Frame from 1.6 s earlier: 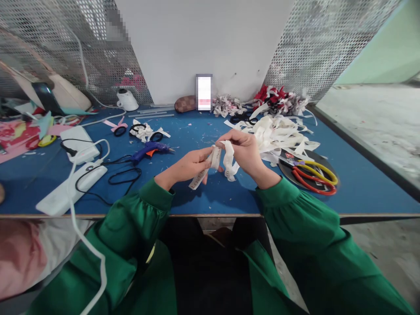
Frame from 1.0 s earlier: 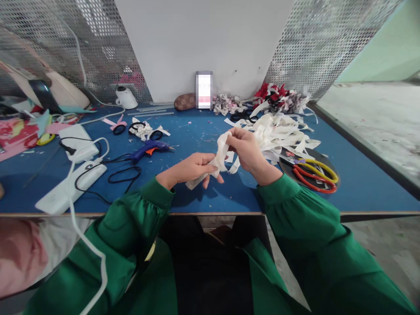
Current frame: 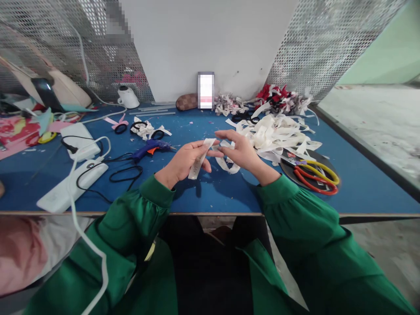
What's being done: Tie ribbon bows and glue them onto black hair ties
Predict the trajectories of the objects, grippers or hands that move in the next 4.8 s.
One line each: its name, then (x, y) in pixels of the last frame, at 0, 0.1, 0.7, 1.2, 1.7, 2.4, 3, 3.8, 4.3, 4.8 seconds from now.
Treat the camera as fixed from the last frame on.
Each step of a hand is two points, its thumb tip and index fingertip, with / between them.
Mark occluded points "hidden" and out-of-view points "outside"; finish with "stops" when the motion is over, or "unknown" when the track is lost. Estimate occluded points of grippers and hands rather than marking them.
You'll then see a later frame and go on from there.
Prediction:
cream white ribbon strip: (209, 147) (211, 147) (215, 147) (201, 139) (217, 151) (222, 149) (212, 154) (199, 135) (209, 144) (210, 149)
left hand: (212, 144)/(220, 143) (214, 146)/(223, 146) (218, 155)/(225, 150) (205, 139)/(201, 116) (214, 161)/(221, 158) (223, 164)/(222, 167) (216, 155)/(226, 148) (204, 137)/(197, 116) (214, 147)/(214, 133) (216, 158)/(221, 145)
right hand: (220, 148)/(214, 135) (219, 149)/(211, 141) (225, 140)/(224, 142) (211, 150)/(211, 144) (218, 141)/(217, 141) (229, 128)/(220, 125) (215, 149)/(212, 148) (209, 153)/(211, 154) (213, 144)/(213, 148) (211, 154)/(206, 154)

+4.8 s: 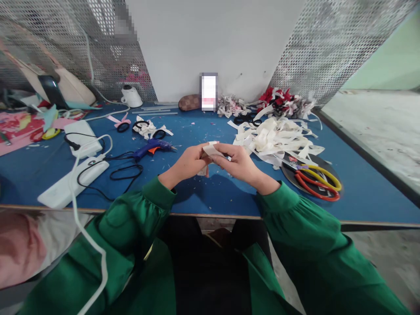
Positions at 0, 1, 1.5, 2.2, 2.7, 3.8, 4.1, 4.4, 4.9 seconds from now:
left hand: (217, 159)/(222, 146) (217, 163)/(220, 163) (217, 157)/(221, 149) (218, 158)/(223, 153) (212, 159)/(216, 156) (221, 161)/(228, 144) (216, 154)/(222, 137) (214, 150)/(221, 137) (212, 149)/(221, 136)
right hand: (212, 155)/(207, 155) (214, 155)/(215, 161) (217, 146)/(218, 154) (214, 151)/(211, 155) (206, 165)/(206, 157) (211, 155)/(214, 154) (221, 144)/(230, 148) (219, 145)/(217, 145) (221, 143)/(227, 148)

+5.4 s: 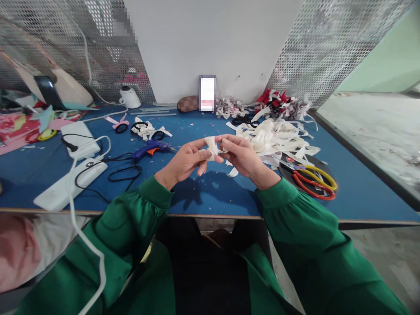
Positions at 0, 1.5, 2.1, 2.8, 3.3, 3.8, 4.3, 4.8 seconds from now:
cream white ribbon strip: (212, 147) (210, 143) (213, 149) (211, 147) (207, 144) (212, 152) (205, 164) (214, 153)
left hand: (213, 152)/(221, 138) (208, 160)/(217, 141) (217, 156)/(222, 144) (215, 151)/(219, 136) (212, 148)/(214, 135) (219, 158)/(222, 158) (204, 137)/(217, 163) (216, 149)/(216, 162)
right hand: (221, 141)/(216, 142) (208, 157)/(208, 158) (223, 144)/(217, 142) (213, 151)/(220, 156) (220, 143)/(223, 152) (219, 149)/(223, 158) (208, 165)/(205, 162) (216, 142)/(224, 150)

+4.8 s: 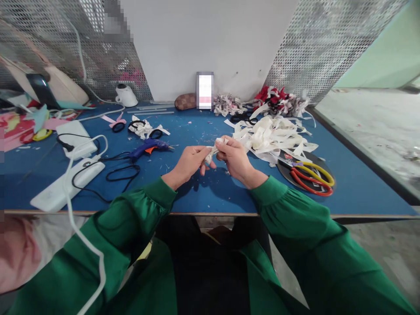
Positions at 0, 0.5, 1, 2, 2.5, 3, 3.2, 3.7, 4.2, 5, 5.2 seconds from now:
cream white ribbon strip: (213, 151) (210, 148) (212, 149) (211, 141) (215, 143) (212, 146) (209, 146) (207, 149) stops
left hand: (214, 148)/(214, 160) (210, 144)/(211, 156) (212, 143)/(212, 152) (210, 143)/(206, 150) (216, 150)/(212, 152) (212, 149)/(211, 152) (211, 150)/(210, 153) (209, 149)/(207, 155) (211, 148)/(209, 153) (209, 153)/(212, 150) (208, 156)/(211, 155)
right hand: (214, 140)/(222, 148) (215, 141)/(223, 149) (219, 135)/(227, 147) (215, 143)/(217, 149) (215, 142)/(219, 146) (213, 144)/(220, 147) (215, 147)/(214, 149) (212, 153)/(210, 151) stops

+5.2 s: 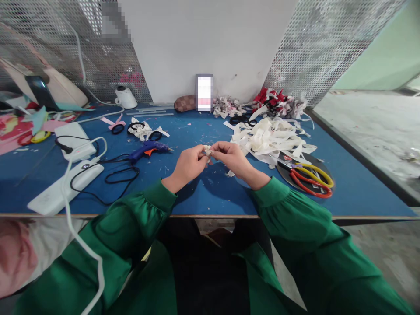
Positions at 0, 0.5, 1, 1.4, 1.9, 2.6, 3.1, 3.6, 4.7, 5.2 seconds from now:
left hand: (208, 158)/(211, 157) (209, 158)/(214, 158) (213, 158)/(217, 153) (213, 155)/(212, 152) (210, 152)/(205, 150) (211, 150)/(207, 152) (217, 151)/(207, 151) (219, 152)/(207, 154) (216, 149)/(211, 145) (205, 138)/(208, 144)

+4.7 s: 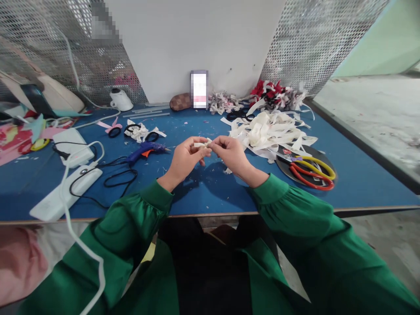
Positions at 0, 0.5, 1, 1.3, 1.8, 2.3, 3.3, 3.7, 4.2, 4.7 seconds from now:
cream white ribbon strip: (205, 144) (200, 148) (196, 151) (196, 153) (201, 148) (206, 159) (204, 145) (205, 149) (201, 155) (204, 153)
left hand: (211, 147)/(207, 144) (199, 136)/(203, 143) (196, 140)/(198, 147) (197, 142)/(198, 149) (205, 143)/(206, 150) (217, 165)/(200, 169) (203, 146)/(202, 154) (203, 147)/(206, 144) (199, 143)/(204, 138) (207, 148)/(206, 139)
right hand: (208, 144)/(215, 151) (205, 148)/(214, 157) (204, 156)/(207, 163) (203, 158)/(206, 166) (210, 145)/(213, 149) (209, 150)/(214, 155) (202, 149)/(206, 150) (200, 153)/(204, 154) (203, 153)/(203, 156) (206, 154)/(208, 159)

